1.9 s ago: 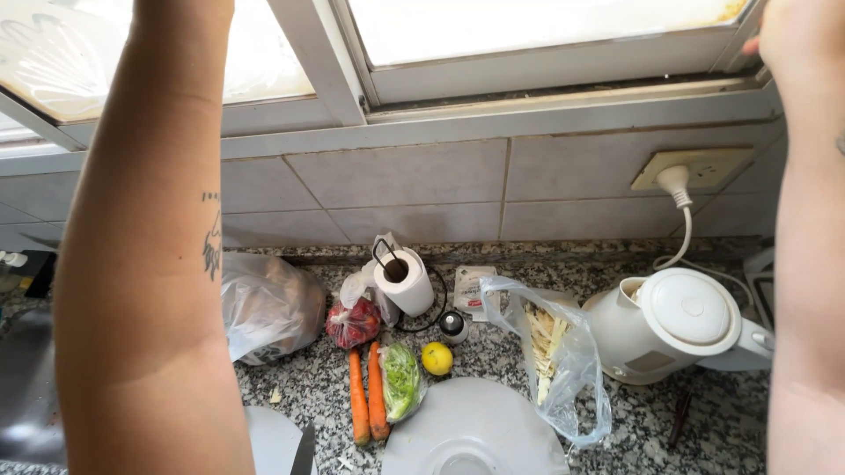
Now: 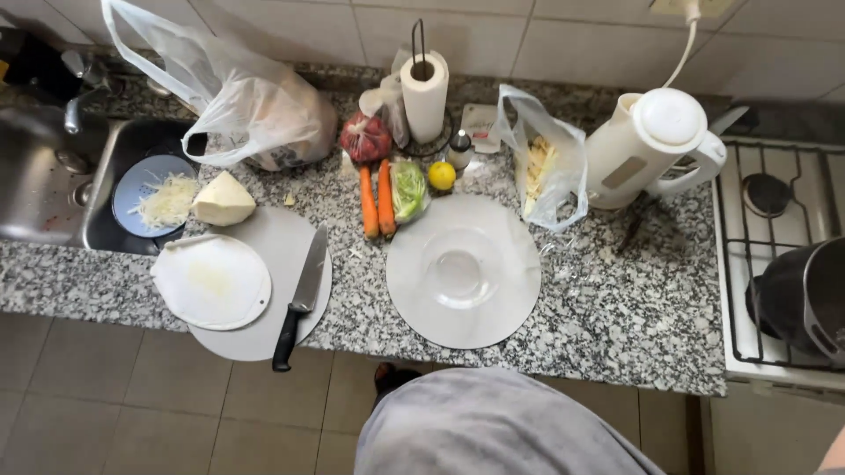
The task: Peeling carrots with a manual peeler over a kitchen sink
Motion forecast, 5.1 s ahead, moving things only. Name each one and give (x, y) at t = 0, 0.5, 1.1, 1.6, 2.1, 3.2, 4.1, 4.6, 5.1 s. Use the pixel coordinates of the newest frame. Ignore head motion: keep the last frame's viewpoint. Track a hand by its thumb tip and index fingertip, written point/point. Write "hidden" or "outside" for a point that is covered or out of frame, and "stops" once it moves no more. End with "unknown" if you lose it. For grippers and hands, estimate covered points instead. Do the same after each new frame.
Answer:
wrapped green lettuce: (409, 189) (409, 189) (409, 189) (409, 189) (409, 189) (409, 189) (409, 189) (431, 197) (371, 213)

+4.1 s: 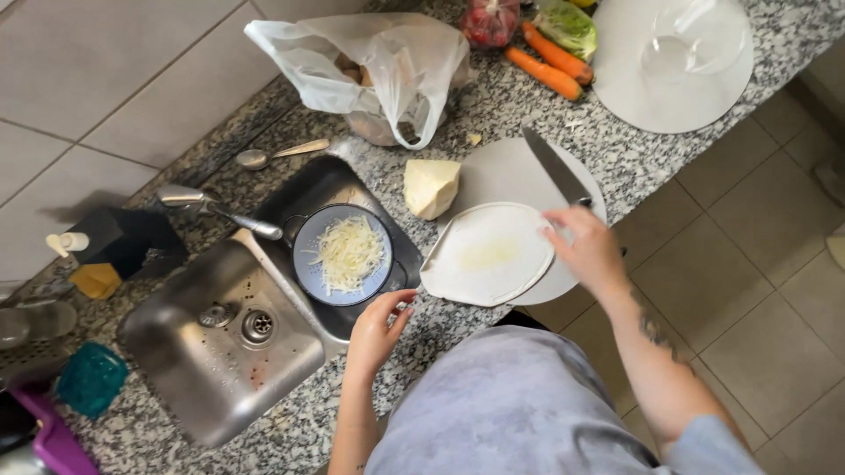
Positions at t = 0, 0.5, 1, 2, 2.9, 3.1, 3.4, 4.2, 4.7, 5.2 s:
wrapped green lettuce: (566, 26) (565, 23) (551, 72) (513, 204) hidden hidden hidden hidden hidden (259, 251)
chrome swivel faucet: (235, 216) (235, 216) (235, 216) (235, 216) (235, 216) (235, 216) (235, 216) (235, 216) (235, 216) (212, 236)
left hand: (411, 310)/(416, 292) (408, 350)/(406, 337) (385, 363)/(377, 344) (375, 356)/(363, 327) (278, 453)/(265, 440) outside outside outside outside unknown
right hand: (543, 228)/(543, 215) (561, 44)/(595, 33) unknown

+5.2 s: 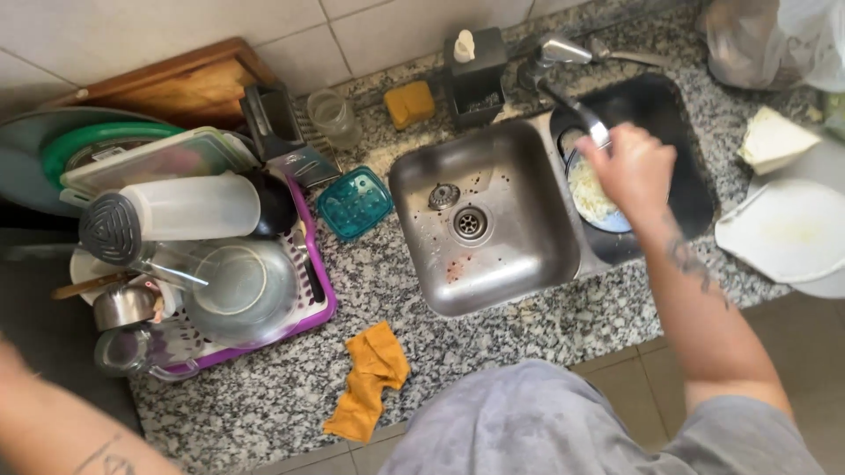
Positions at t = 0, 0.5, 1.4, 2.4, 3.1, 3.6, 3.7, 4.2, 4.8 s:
black-handled peeler: (85, 307) (151, 444) (396, 353) (425, 362) (404, 315) (409, 300) (409, 299) (408, 295) (416, 295)
chrome swivel faucet: (574, 108) (548, 132) (514, 111) (559, 129) (553, 115) stops
round metal sink strainer: (444, 197) (444, 197) (444, 197) (444, 197) (444, 197) (444, 197) (444, 197) (444, 197) (462, 277)
right hand: (581, 144)/(614, 147) (571, 63)/(552, 55) (496, 141)/(493, 122) (579, 173)/(567, 143) (488, 219)/(488, 210) (445, 203)/(448, 193) (435, 220)/(434, 202) (500, 158)/(505, 153) (468, 272)/(449, 270)

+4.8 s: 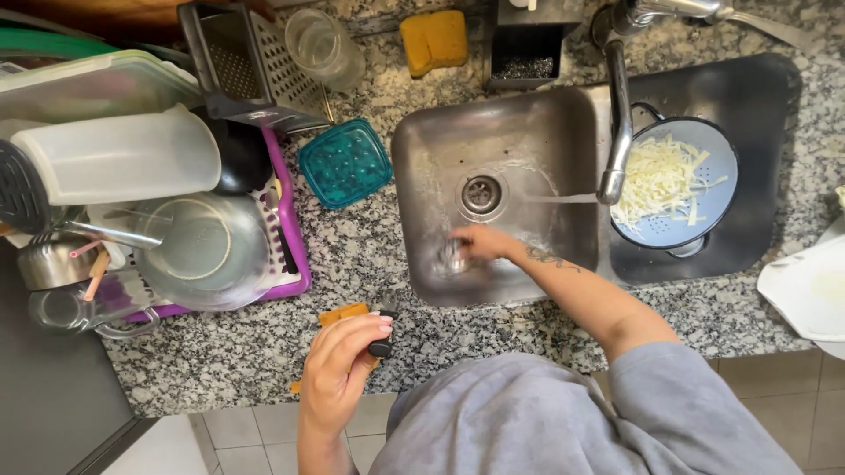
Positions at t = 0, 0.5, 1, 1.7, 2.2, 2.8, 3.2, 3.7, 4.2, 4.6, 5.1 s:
black-handled peeler: (383, 335) (381, 338) (380, 334) (388, 341) (397, 352) (399, 368) (387, 360) (394, 366) (380, 450) (471, 376) (836, 388)
chrome swivel faucet: (618, 121) (618, 121) (618, 121) (618, 121) (618, 121) (618, 121) (618, 121) (618, 121) (618, 101) (617, 116) (617, 116)
round metal sink strainer: (454, 255) (518, 142) (439, 251) (441, 237) (512, 161) (506, 196) (477, 197) stops
left hand: (376, 345)/(386, 331) (367, 346)/(386, 335) (367, 345)/(384, 332) (379, 351)/(392, 340) (387, 361)/(403, 354) (388, 378)/(404, 370) (374, 371)/(392, 360) (383, 377)/(400, 367) (380, 447)/(383, 442) (482, 417)/(490, 427) (528, 383)/(540, 383)
right hand: (461, 254)/(441, 247) (509, 144)/(516, 138) (438, 264)/(427, 253) (437, 250)/(430, 236) (507, 169)/(518, 166) (510, 193)/(519, 194) (485, 198)/(493, 201) (563, 152)/(538, 146) (684, 100)/(679, 29) (487, 324)/(467, 334) (787, 378)/(801, 393)

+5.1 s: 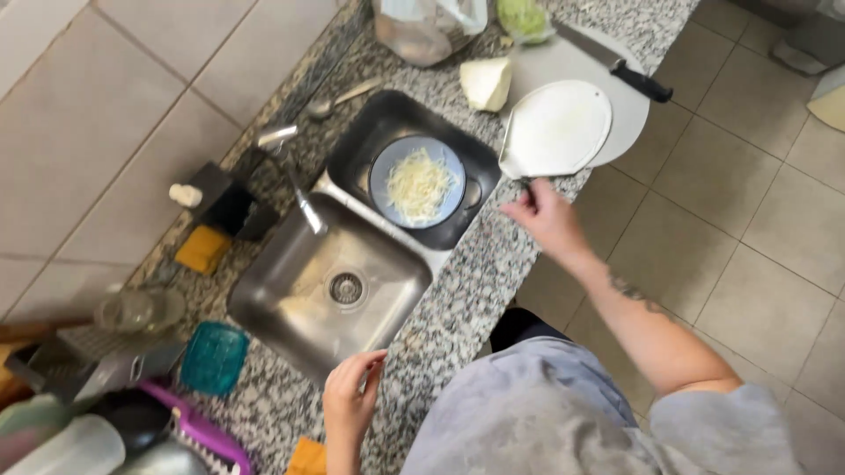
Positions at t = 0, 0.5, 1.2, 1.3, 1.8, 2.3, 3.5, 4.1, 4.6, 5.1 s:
black-handled peeler: (524, 186) outside outside (554, 23) (356, 274) (351, 300) (336, 329) (330, 269) (331, 260) (349, 363)
long orange carrot: hidden outside outside (524, 35) (344, 305) (298, 358) (304, 385) (310, 387) (306, 369) (302, 364)
darker orange carrot: hidden outside outside (521, 23) (358, 285) (312, 348) (350, 293) stops
left hand: (379, 364)/(384, 356) (476, 228)/(477, 221) (487, 201)/(481, 192) (487, 208)/(479, 200) (364, 291)/(367, 298) (335, 366)/(323, 363) (337, 398)/(326, 401) (335, 408)/(331, 402) (330, 400)/(323, 390) (338, 390)/(324, 384)
right hand: (502, 207)/(522, 206) outside (575, 3)/outside (546, 65)/(551, 26) (370, 317)/(374, 286) (364, 306)/(374, 307) (358, 330)/(346, 317) (347, 274)/(347, 261) (342, 265)/(346, 253) (367, 360)/(361, 345)

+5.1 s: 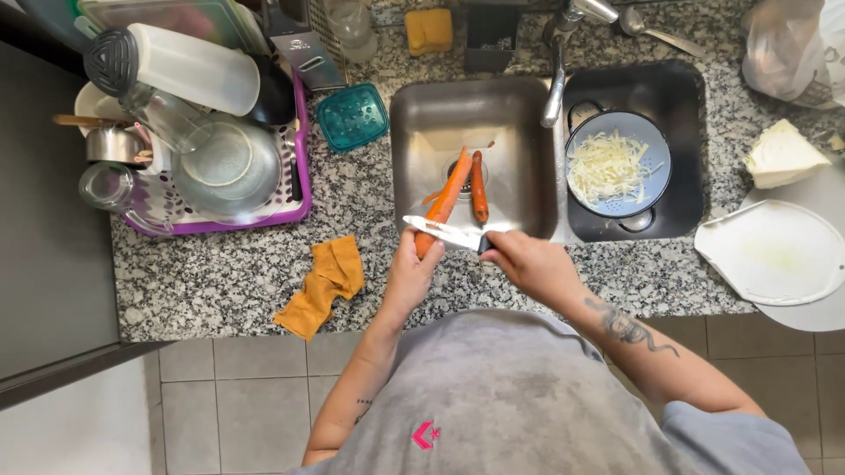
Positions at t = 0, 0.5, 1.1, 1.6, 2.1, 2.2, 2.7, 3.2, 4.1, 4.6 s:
black-handled peeler: (467, 239) (506, 184) (460, 212) (488, 193) (468, 212) (514, 167) (496, 120) (505, 165) (502, 182) (521, 150)
long orange carrot: (444, 203) (436, 211) (420, 212) (428, 223) (429, 211) (431, 214) (410, 207) (418, 187) (419, 219) (426, 223)
left hand: (450, 248)/(434, 231) (434, 238)/(425, 232) (420, 237)/(415, 237) (426, 247)/(419, 240) (424, 243)/(419, 236) (422, 247)/(420, 240) (400, 236)/(403, 226) (425, 227)/(413, 212) (425, 252)/(405, 237) (427, 258)/(412, 244)
right hand: (485, 253)/(486, 237) (519, 207)/(519, 195) (478, 223)/(476, 209) (496, 208)/(500, 195) (491, 226)/(490, 211) (521, 182)/(528, 171) (507, 125)/(516, 111) (517, 179)/(519, 166) (513, 203)/(515, 188) (532, 169)/(539, 155)

